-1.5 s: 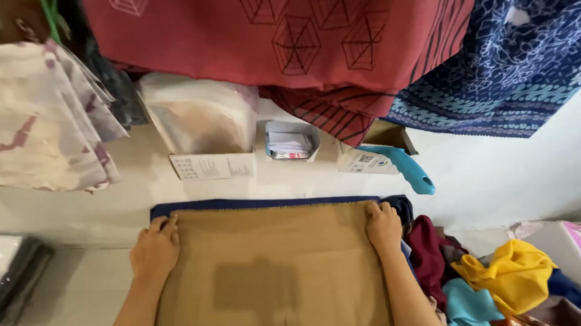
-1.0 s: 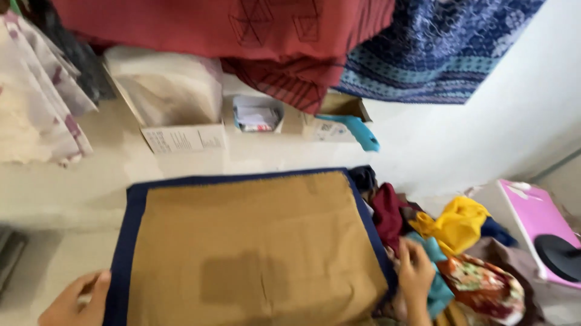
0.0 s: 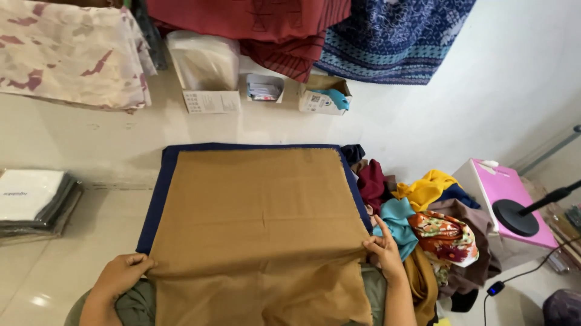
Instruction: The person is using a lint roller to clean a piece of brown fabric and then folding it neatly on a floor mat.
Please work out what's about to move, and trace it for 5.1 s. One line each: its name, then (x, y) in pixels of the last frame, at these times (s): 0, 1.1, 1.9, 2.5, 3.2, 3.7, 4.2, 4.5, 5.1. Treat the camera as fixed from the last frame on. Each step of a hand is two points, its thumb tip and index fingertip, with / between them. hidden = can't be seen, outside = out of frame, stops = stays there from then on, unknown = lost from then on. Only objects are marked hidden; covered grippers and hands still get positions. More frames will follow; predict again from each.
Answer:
brown fabric: (261, 237) (252, 205) stops
blue-handled lint roller: (332, 95) (335, 75) (174, 167) (255, 252) (235, 190) (272, 201) (270, 184) (273, 174) (280, 151)
left hand: (151, 263)/(149, 275) (149, 202)/(148, 198) (131, 195)/(133, 193) (184, 204)/(181, 190) (185, 209)/(176, 191) stops
right hand: (366, 244)/(375, 216) (336, 94)/(344, 75) (175, 178)/(175, 167) (261, 253)/(255, 232) (242, 210)/(241, 189) (275, 223)/(278, 202) (276, 203)/(274, 184) unknown

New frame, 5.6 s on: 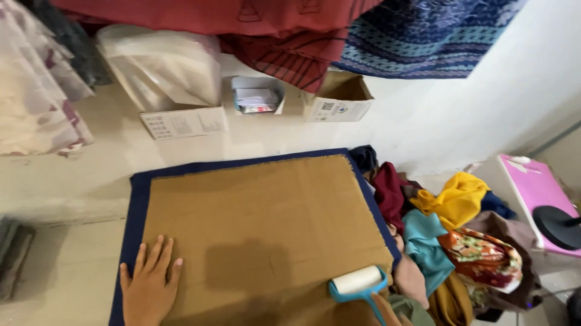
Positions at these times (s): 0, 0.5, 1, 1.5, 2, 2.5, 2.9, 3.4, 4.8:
brown fabric: (263, 249) (263, 249) (263, 249) (263, 249) (263, 249) (263, 249) (263, 249) (263, 249) (277, 263)
blue-handled lint roller: (363, 292) (359, 261) (316, 168) (372, 246) (339, 161) (388, 241) (213, 275) (348, 226) (351, 98)
left hand: (180, 267)/(167, 241) (181, 268)/(167, 244) (178, 267)/(163, 245) (178, 268)/(165, 249) (179, 265)/(165, 243) (175, 267)/(163, 245) (163, 273)/(155, 253) (166, 272)/(152, 250) (142, 318)/outside
right hand: (375, 313)/(371, 294) (377, 285)/(372, 259) (324, 186)/(327, 170) (382, 275)/(384, 250) (349, 181)/(352, 163) (407, 277)/(403, 251) (244, 290)/(232, 281) (385, 239)/(364, 227) (413, 247)/(405, 259)

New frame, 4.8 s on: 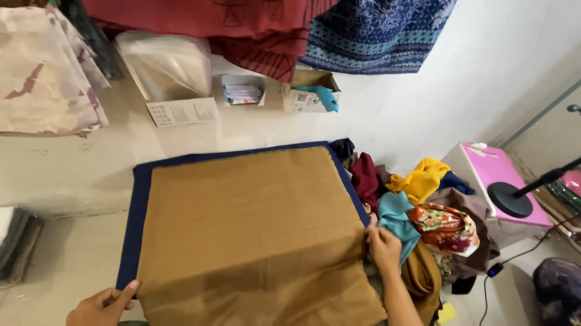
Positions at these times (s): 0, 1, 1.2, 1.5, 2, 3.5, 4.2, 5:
brown fabric: (254, 237) (256, 260) (254, 253) (256, 229) (242, 214) (258, 228) (259, 228) (252, 224)
left hand: (134, 283)/(127, 308) (134, 312)/(135, 315) (109, 277)/(119, 275) (100, 170)/(100, 170) (139, 170)/(138, 164) (145, 294)/(133, 300) (137, 296)/(138, 301) (194, 235)/(184, 217)
right hand: (373, 222)/(367, 233) (367, 254)/(365, 253) (380, 227)/(385, 209) (360, 142)/(364, 136) (318, 147)/(314, 144) (373, 246)/(380, 230) (362, 245)/(366, 229) (232, 248)/(228, 227)

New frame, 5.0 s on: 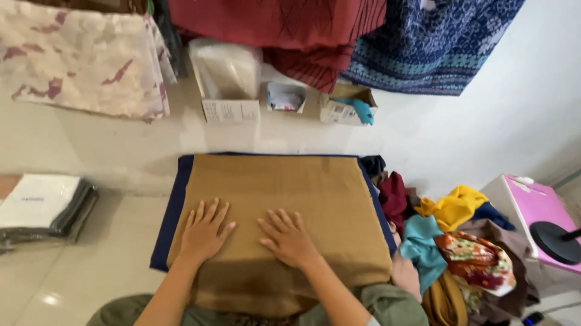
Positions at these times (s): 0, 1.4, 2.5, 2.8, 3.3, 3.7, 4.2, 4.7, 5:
blue-handled lint roller: (358, 106) (358, 106) (334, 134) (249, 245) (190, 188) (276, 248) (231, 165) (298, 248) (277, 171)
left hand: (233, 222)/(226, 204) (227, 176)/(217, 159) (139, 218)/(137, 212) (144, 216)/(143, 209) (147, 213)/(147, 208) (204, 219)/(194, 200) (207, 218)/(193, 200) (213, 220)/(200, 202) (213, 221)/(201, 203)
right hand: (265, 239)/(263, 220) (323, 170)/(328, 159) (346, 177)/(347, 148) (265, 263)/(258, 243) (196, 201)/(194, 189) (284, 264)/(281, 243) (234, 182)/(238, 167) (303, 265)/(305, 242) (277, 186)/(283, 172)

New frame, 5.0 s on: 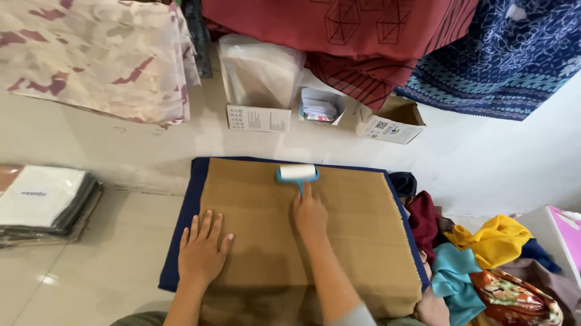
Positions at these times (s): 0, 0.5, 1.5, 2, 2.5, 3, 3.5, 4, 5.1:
blue-handled lint roller: (299, 179) (333, 267) (353, 245) (351, 190) (364, 230) (362, 215) (362, 210) (388, 221) (294, 257)
left hand: (230, 236)/(216, 214) (231, 235)/(216, 212) (228, 235)/(214, 213) (229, 235)/(215, 213) (203, 227)/(207, 230) (209, 240)/(215, 244) (193, 240)/(190, 240) (230, 240)/(220, 218) (226, 242)/(219, 222)
right hand: (299, 198)/(307, 183) (339, 298)/(342, 276) (358, 275)/(365, 255) (355, 211)/(361, 195) (371, 257)/(376, 238) (368, 239)/(373, 221) (368, 237)/(374, 218) (395, 243)/(403, 226) (319, 280)/(313, 259)

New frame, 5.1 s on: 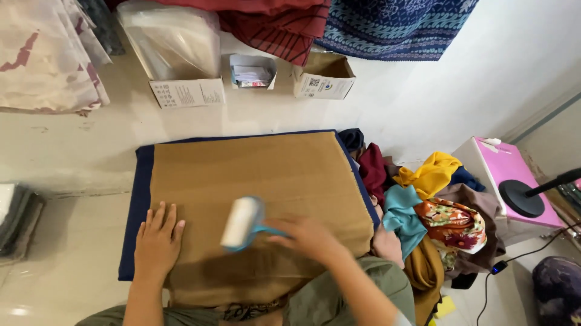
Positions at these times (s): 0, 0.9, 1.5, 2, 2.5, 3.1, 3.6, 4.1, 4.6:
brown fabric: (259, 210) (259, 210) (259, 210) (250, 216) (250, 221) (255, 232) (251, 204) (243, 179) (237, 175)
blue-handled lint roller: (252, 226) (367, 173) (331, 80) stops
left hand: (182, 225)/(171, 208) (184, 235)/(170, 214) (191, 235)/(175, 216) (137, 271)/(135, 288) (155, 287)/(140, 292) (116, 278)/(123, 277) (90, 148)/(94, 147) (145, 158)/(145, 150) (146, 156)/(135, 147)
right hand: (275, 240)/(267, 222) (396, 183)/(386, 167) (381, 102)/(370, 91) (381, 225)/(380, 229) (374, 234)/(368, 233) (379, 226)/(377, 223) (371, 120)/(369, 120) (327, 137)/(329, 136) (319, 144)/(326, 136)

